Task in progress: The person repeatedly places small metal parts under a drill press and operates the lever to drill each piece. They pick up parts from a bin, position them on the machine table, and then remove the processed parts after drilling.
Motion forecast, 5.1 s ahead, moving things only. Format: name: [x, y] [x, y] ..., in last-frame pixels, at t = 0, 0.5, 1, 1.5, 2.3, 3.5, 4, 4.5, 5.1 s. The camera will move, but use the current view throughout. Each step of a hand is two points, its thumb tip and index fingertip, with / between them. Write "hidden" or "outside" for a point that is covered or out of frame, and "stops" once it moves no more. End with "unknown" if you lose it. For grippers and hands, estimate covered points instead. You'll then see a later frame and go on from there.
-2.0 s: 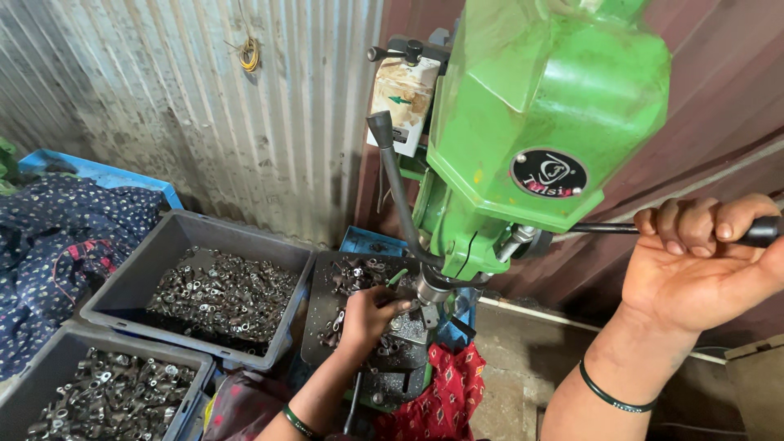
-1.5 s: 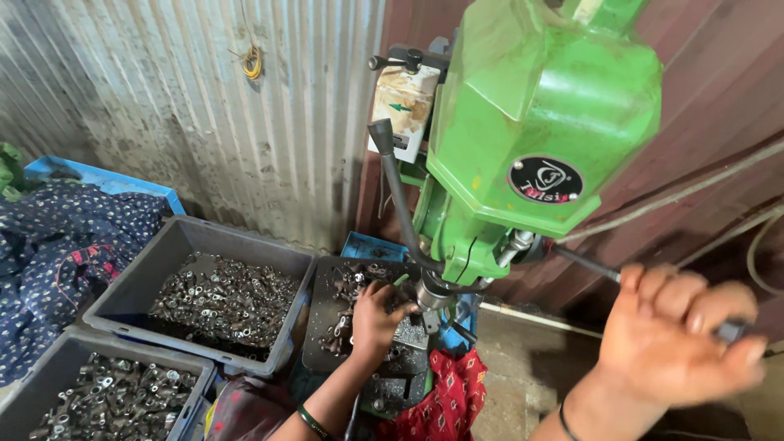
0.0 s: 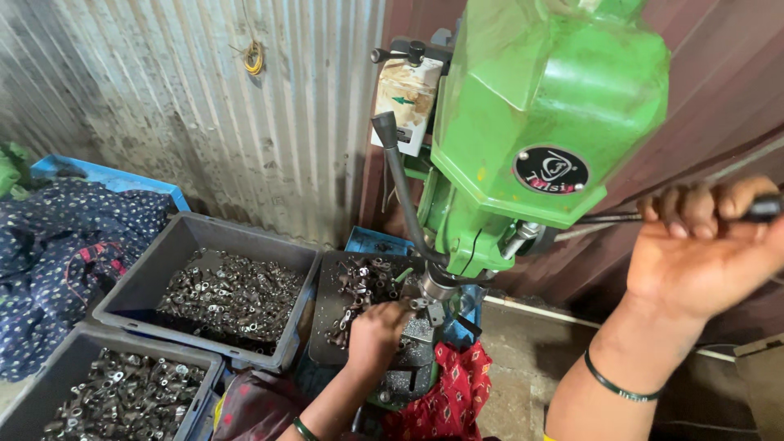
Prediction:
black drill press feed lever: [671, 214] [618, 326] [669, 256] [683, 208] [677, 208] [682, 206] [678, 188] [620, 317] [644, 300]
left hand: [413, 315]/[405, 306] [408, 311]/[409, 302] [415, 311]/[415, 302] [374, 291]/[362, 273] [416, 307]/[409, 292] [409, 293]/[404, 294] [411, 306]/[406, 295] stops
right hand: outside/[719, 240] [717, 402]/[658, 381] [773, 281]/[716, 295] [779, 188]/[725, 224] outside/[735, 212] outside/[727, 232] outside/[730, 185] [715, 377]/[663, 364] [771, 356]/[690, 337]

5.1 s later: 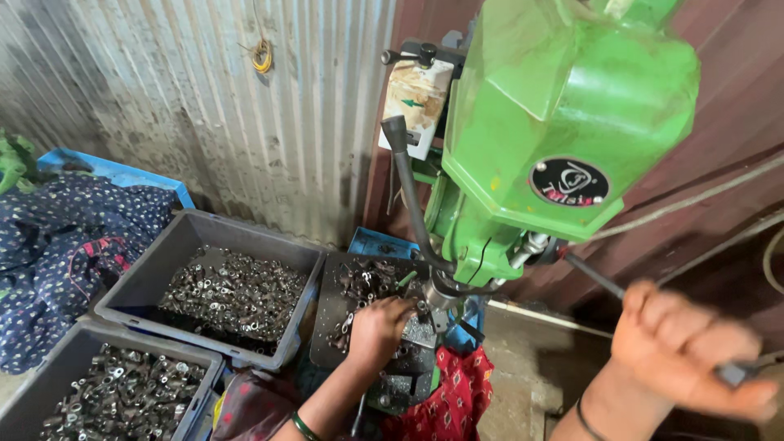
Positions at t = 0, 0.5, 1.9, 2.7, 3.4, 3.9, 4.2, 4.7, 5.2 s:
black drill press feed lever: [649, 311] [684, 208] [682, 210] [622, 335] [681, 217] [627, 332] [625, 334] [679, 227] [678, 226]
left hand: [413, 312]/[412, 302] [370, 309]/[367, 293] [418, 311]/[411, 297] [408, 307]/[405, 300] [407, 315]/[403, 301] [411, 306]/[401, 287] [398, 302]/[391, 281] [352, 288]/[337, 269] [384, 308]/[362, 299]
right hand: [779, 373]/[697, 351] outside/[743, 212] outside/[737, 211] [713, 418]/[657, 388] outside/[734, 224] [716, 416]/[660, 389] [719, 417]/[664, 386] outside/[740, 236] outside/[736, 236]

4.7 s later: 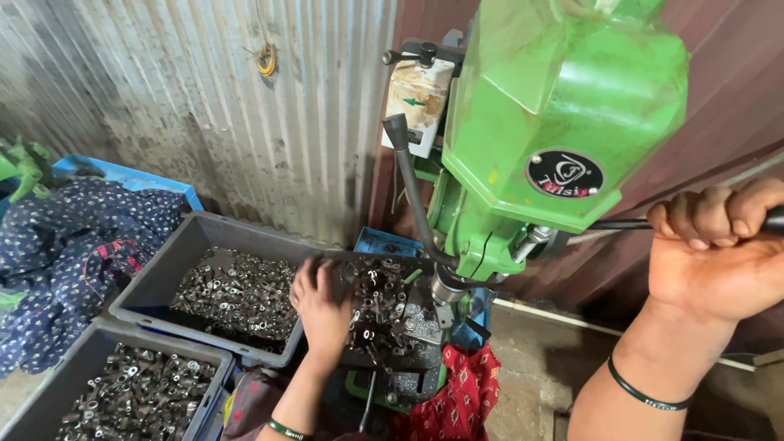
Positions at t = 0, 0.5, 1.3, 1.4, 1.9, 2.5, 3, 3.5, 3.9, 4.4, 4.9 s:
black drill press feed lever: [684, 223] [683, 221] [661, 302] [630, 331] [635, 329] [692, 192] [692, 232] [663, 289] [634, 327] [695, 192] [688, 202]
left hand: [358, 288]/[343, 270] [390, 308]/[369, 300] [420, 315]/[417, 297] [421, 316]/[418, 299] [417, 307]/[417, 301] [412, 311]/[406, 299] [417, 323]/[411, 311] [418, 309]/[414, 296] [419, 307]/[413, 293] [387, 297]/[375, 276] [358, 330]/[348, 319]
right hand: outside/[745, 231] outside/[741, 230] outside/[709, 341] [743, 406]/[676, 380] [736, 413]/[675, 381] outside/[723, 213] outside/[746, 238] outside/[708, 328] [719, 408]/[664, 380] outside/[736, 224] outside/[745, 202]

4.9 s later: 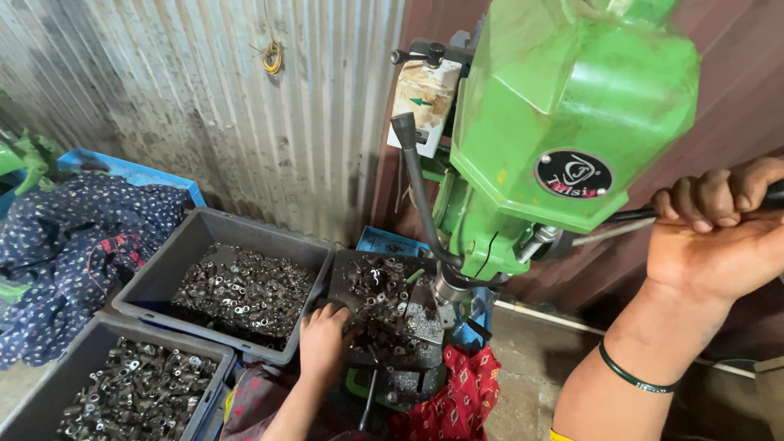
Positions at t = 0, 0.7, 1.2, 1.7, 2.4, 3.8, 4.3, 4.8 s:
black drill press feed lever: [692, 206] [697, 206] [702, 214] [648, 319] [670, 310] [641, 327] [718, 171] [642, 327]
small metal part: hidden [408, 305] [423, 310] [424, 307] [430, 304] [424, 301] [431, 296] [423, 297]
left hand: [358, 329]/[348, 318] [423, 309]/[416, 296] [425, 319]/[411, 309] [422, 311]/[413, 298] [421, 306]/[420, 300] [406, 299]/[394, 280] [422, 299]/[417, 284] [406, 297]/[398, 282]
right hand: outside/[749, 206] outside/[745, 213] outside/[753, 216] [775, 390]/[689, 361] outside/[718, 333] [734, 410]/[675, 380] outside/[775, 185] [724, 402]/[690, 387]

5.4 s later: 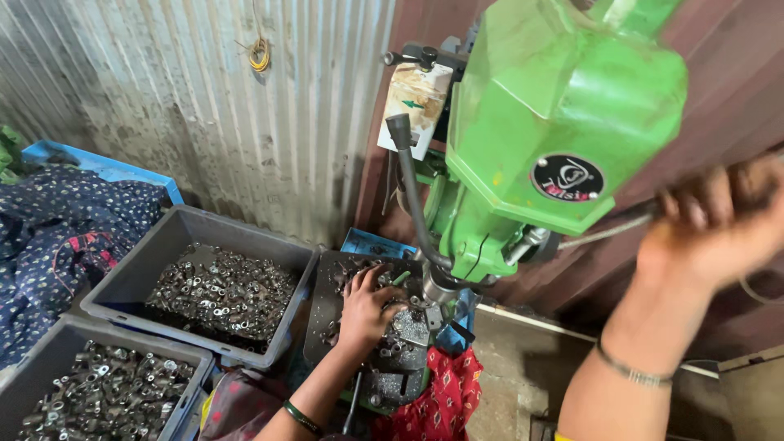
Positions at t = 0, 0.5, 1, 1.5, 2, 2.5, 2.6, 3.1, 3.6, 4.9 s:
black drill press feed lever: [686, 202] [678, 184] [672, 182] [670, 184] [671, 213] [605, 334] [604, 334] [664, 259] [664, 251] [649, 295]
small metal part: hidden hidden [340, 303] [396, 303] [406, 304] [403, 310] [402, 309] [411, 304] [404, 309] [403, 306]
left hand: [405, 309]/[403, 295] [326, 317]/[316, 302] [352, 301]/[349, 292] [403, 312]/[396, 293] [410, 311]/[400, 296] [406, 316]/[397, 302] [406, 316]/[399, 302] [403, 302]/[397, 298] [397, 318]/[394, 307] [396, 311]/[392, 299]
right hand: outside/[727, 231] [752, 165]/[721, 180] [765, 167]/[711, 183] [773, 165]/[711, 180] [780, 223]/[716, 235] [680, 410]/[651, 398] [677, 412]/[649, 399] [781, 304]/[713, 294] [777, 273]/[710, 275] [762, 352]/[708, 337]

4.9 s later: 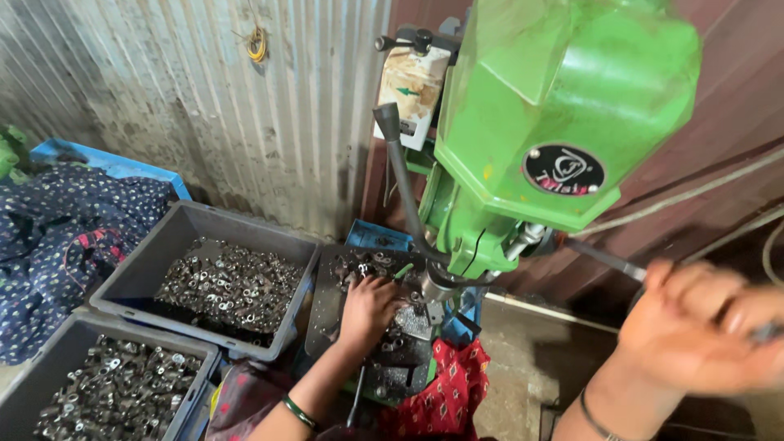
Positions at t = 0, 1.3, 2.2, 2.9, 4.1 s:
black drill press feed lever: [664, 285] [682, 230] [621, 324] [698, 215] [624, 324]
small metal part: hidden [398, 303] [411, 302] [420, 298] [412, 296]
right hand: outside/[727, 329] outside/[759, 239] [705, 406]/[669, 390] outside/[751, 234] [698, 383]/[676, 389]

